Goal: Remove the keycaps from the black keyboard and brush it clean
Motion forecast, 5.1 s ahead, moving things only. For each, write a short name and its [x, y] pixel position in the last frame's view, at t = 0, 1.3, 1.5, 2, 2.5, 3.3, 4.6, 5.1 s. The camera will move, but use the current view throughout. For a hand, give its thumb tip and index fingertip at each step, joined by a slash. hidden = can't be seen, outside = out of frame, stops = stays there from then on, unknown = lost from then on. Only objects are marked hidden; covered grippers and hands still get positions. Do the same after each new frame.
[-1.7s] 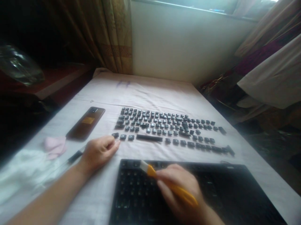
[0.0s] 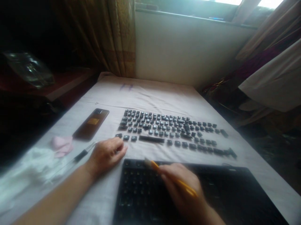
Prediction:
small yellow-handled brush: [169, 176] [172, 176] [174, 181] [174, 176] [174, 180] [172, 177] [175, 165] [167, 169]
right hand: [166, 174]/[159, 173] [168, 173]/[160, 172] [170, 176]/[162, 177] [170, 174]/[161, 173] [168, 175]/[160, 175] [168, 175]/[160, 172] [167, 161]/[164, 162] [161, 165]/[156, 169]

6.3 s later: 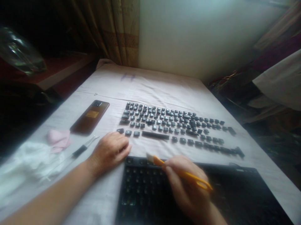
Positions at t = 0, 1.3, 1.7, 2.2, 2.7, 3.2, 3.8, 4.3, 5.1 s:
small yellow-handled brush: [178, 171] [174, 173] [165, 173] [166, 174] [166, 175] [166, 173] [168, 173] [153, 176] [161, 173]
right hand: [170, 167]/[164, 172] [165, 170]/[160, 170] [160, 169]/[156, 172] [162, 170]/[155, 173] [161, 171]/[155, 174] [162, 170]/[156, 172] [168, 173]/[164, 172] [155, 177]/[150, 180] [160, 174]/[154, 168]

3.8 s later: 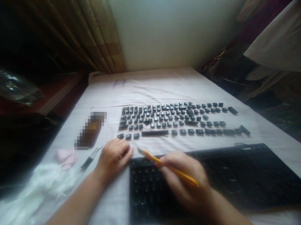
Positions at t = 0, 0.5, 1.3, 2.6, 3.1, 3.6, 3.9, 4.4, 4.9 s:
small yellow-handled brush: [166, 166] [155, 172] [160, 168] [140, 160] [143, 159] [134, 155] [147, 167] [162, 158] [153, 167]
left hand: [131, 147]/[126, 154] [131, 147]/[126, 154] [129, 147]/[126, 155] [140, 159]/[142, 156] [139, 158]/[142, 156] [138, 154]/[141, 154] [141, 162]/[143, 161] [129, 145]/[132, 142] [132, 147]/[134, 146]
right hand: [167, 166]/[161, 167] [157, 173]/[152, 177] [159, 169]/[152, 165] unknown

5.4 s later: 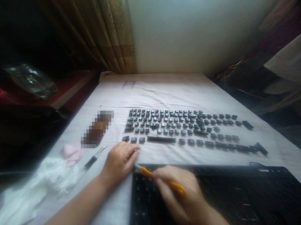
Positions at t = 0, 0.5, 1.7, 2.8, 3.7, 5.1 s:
small yellow-handled brush: [160, 179] [162, 180] [177, 184] [168, 185] [176, 182] [178, 184]
right hand: [162, 178]/[154, 180] [163, 179]/[155, 181] [172, 180]/[168, 184] [168, 185]/[160, 187] [174, 178]/[169, 183] [177, 180]/[169, 188]

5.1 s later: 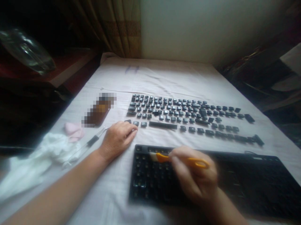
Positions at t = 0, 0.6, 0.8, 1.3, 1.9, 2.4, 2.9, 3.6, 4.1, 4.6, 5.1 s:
small yellow-handled brush: [179, 160] [179, 157] [179, 160] [179, 160] [173, 160] [166, 162] [167, 165] [164, 165] [171, 163] [170, 169] [167, 176]
right hand: [177, 157]/[170, 163] [177, 156]/[170, 158] [177, 157]/[169, 162] [177, 157]/[169, 162] [172, 157]/[165, 160] [166, 162]/[159, 165] [166, 164]/[159, 167] [163, 166]/[156, 168] [171, 160]/[164, 167] [168, 163]/[165, 175] [166, 166]/[166, 183]

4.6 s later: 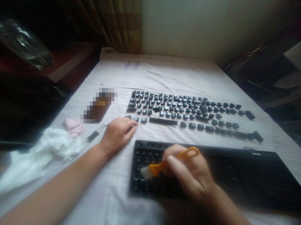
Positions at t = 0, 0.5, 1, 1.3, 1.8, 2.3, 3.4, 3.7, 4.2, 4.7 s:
small yellow-handled brush: [169, 162] [167, 169] [172, 157] [162, 157] [168, 156] [166, 165] [155, 177] [159, 169] [168, 168] [171, 162]
right hand: [168, 157]/[165, 168] [166, 159]/[166, 176] [171, 150]/[168, 163] [159, 149]/[159, 156] [164, 151]/[163, 157] [158, 162]/[160, 171] [151, 179]/[150, 189] [155, 169]/[152, 179] [163, 162]/[161, 176] [169, 156]/[162, 165]

